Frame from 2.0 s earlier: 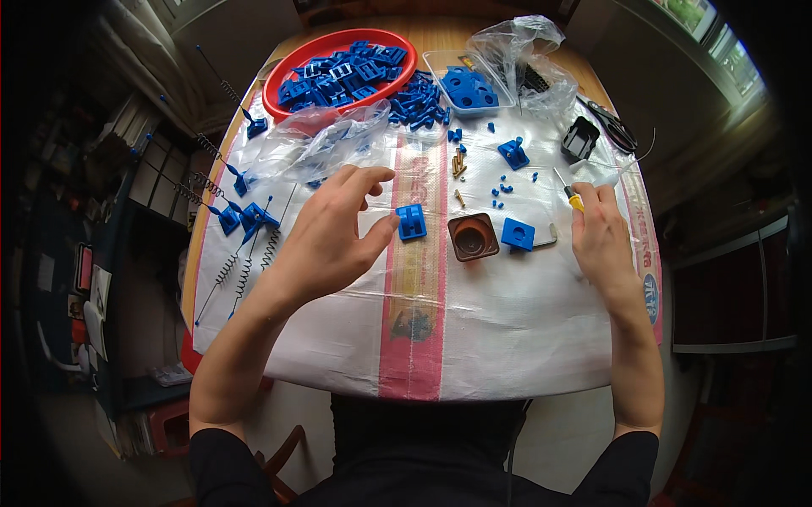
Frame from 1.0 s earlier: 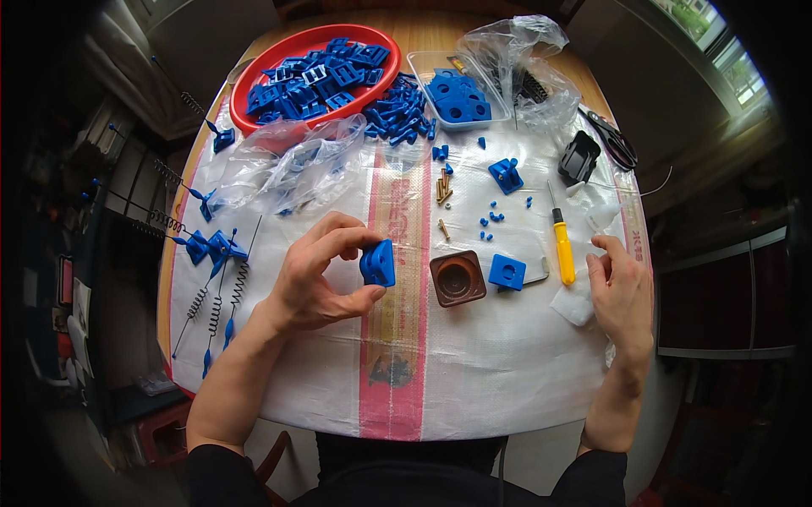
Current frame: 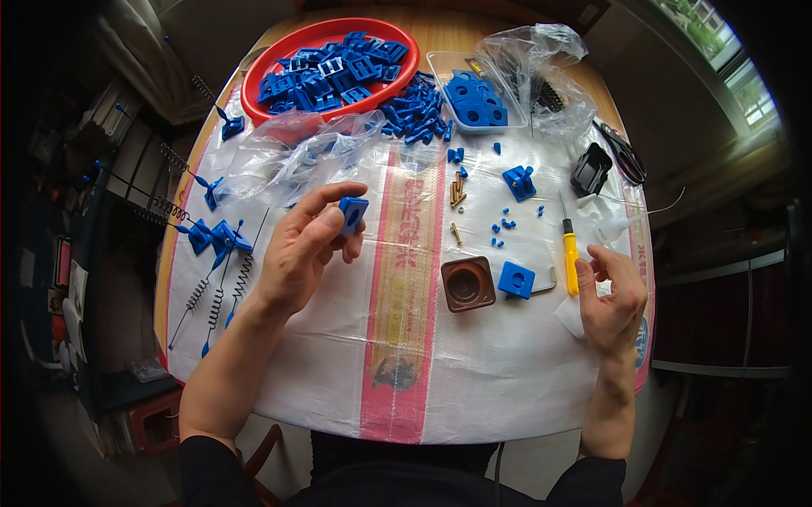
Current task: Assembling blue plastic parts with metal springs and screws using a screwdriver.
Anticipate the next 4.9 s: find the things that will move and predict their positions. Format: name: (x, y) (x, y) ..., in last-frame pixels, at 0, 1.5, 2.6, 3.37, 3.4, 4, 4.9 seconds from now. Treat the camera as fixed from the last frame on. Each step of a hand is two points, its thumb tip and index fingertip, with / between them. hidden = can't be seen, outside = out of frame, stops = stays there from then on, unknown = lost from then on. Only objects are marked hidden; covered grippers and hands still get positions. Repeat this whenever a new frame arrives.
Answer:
blue plastic hinge base: (351, 214) (359, 250) stops
blue plastic hinge base: (516, 280) (423, 267) (388, 251) stops
spring antenna on blue base: (222, 255) (222, 256) (272, 234) (406, 319) (403, 321) (425, 354) (130, 315)
left hand: (333, 212)/(361, 188) (180, 326)/(181, 304) (256, 260)/(252, 245) (392, 316)/(398, 311) (389, 316)/(397, 313) (375, 360)/(401, 342) (115, 317)/(119, 303)
right hand: (583, 263)/(595, 251) (424, 250)/(418, 245) (379, 299)/(382, 228) (422, 387)/(442, 284) (422, 388)/(440, 292) (422, 387)/(435, 336) (240, 277)/(239, 240)

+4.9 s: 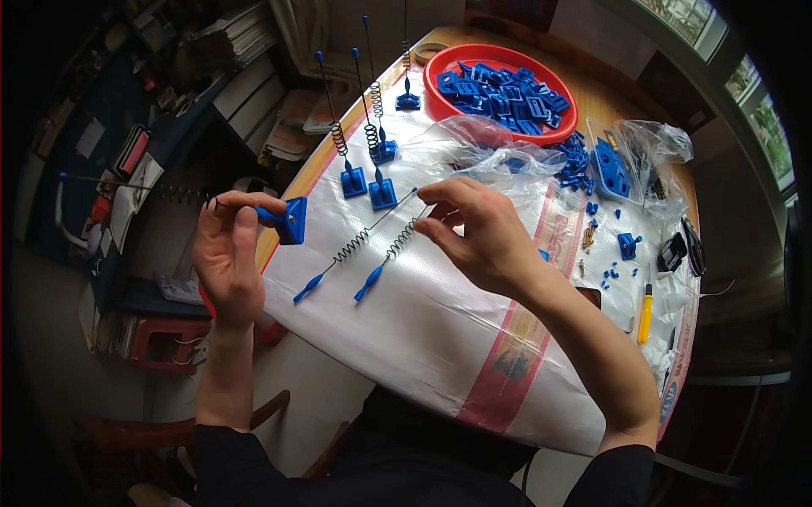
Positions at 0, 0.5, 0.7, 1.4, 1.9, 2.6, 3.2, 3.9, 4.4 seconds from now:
yellow-handled screwdriver: (646, 312) (646, 312) (646, 312) (646, 312) (646, 312) (646, 312) (646, 312) (650, 301) (618, 337)
spring antenna on blue base: (269, 217) (342, 156) (352, 157) (361, 162) (368, 142) stops
spring antenna on blue base: (379, 180) (392, 164) (408, 152) (391, 157) stops
spring antenna on blue base: (382, 138) (382, 138) (382, 138) (391, 146) (456, 71) (610, 249) (597, 298) (545, 260) (536, 281)
left hand: (250, 211)/(263, 199) (336, 130)/(341, 128) (349, 136)/(350, 136) (350, 153)/(359, 132) (363, 209)/(340, 156) (393, 172)/(363, 130) (571, 330)/(577, 293) (573, 287)/(568, 268) (563, 298)/(562, 259)
right hand: (416, 233)/(422, 201) (392, 163)/(402, 166) (404, 149)/(413, 155) (400, 133)/(398, 120) (456, 65)/(450, 75) (619, 229)/(607, 238) (595, 302)/(584, 294) (648, 310)/(657, 311) (628, 349)/(635, 332)

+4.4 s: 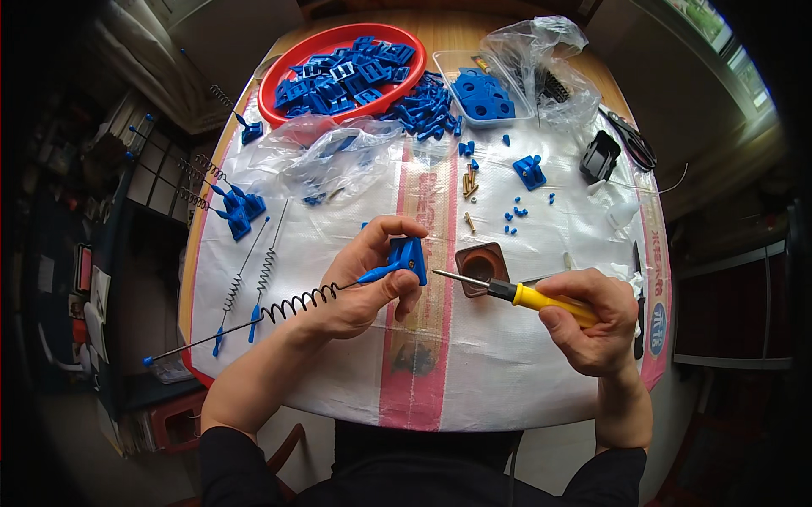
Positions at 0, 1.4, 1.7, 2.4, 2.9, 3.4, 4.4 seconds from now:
yellow-handled screwdriver: (527, 297) (494, 304) (491, 301) (492, 305) (483, 304) (508, 273) (505, 276)
spring antenna on blue base: (376, 274) (391, 295) (392, 284) (386, 281) (379, 277) (396, 279) (398, 266)
left hand: (414, 282)/(420, 231) (422, 288)/(432, 251) (433, 290)/(437, 249) (419, 275)/(425, 229) (422, 269)/(420, 221) (424, 274)/(414, 214) (388, 235)/(396, 228)
right hand: (542, 310)/(545, 286) (504, 318)/(497, 292) (508, 325)/(507, 290) (498, 334)/(519, 310) (500, 336)/(514, 312) (525, 289)/(537, 260) (525, 296)/(536, 261)

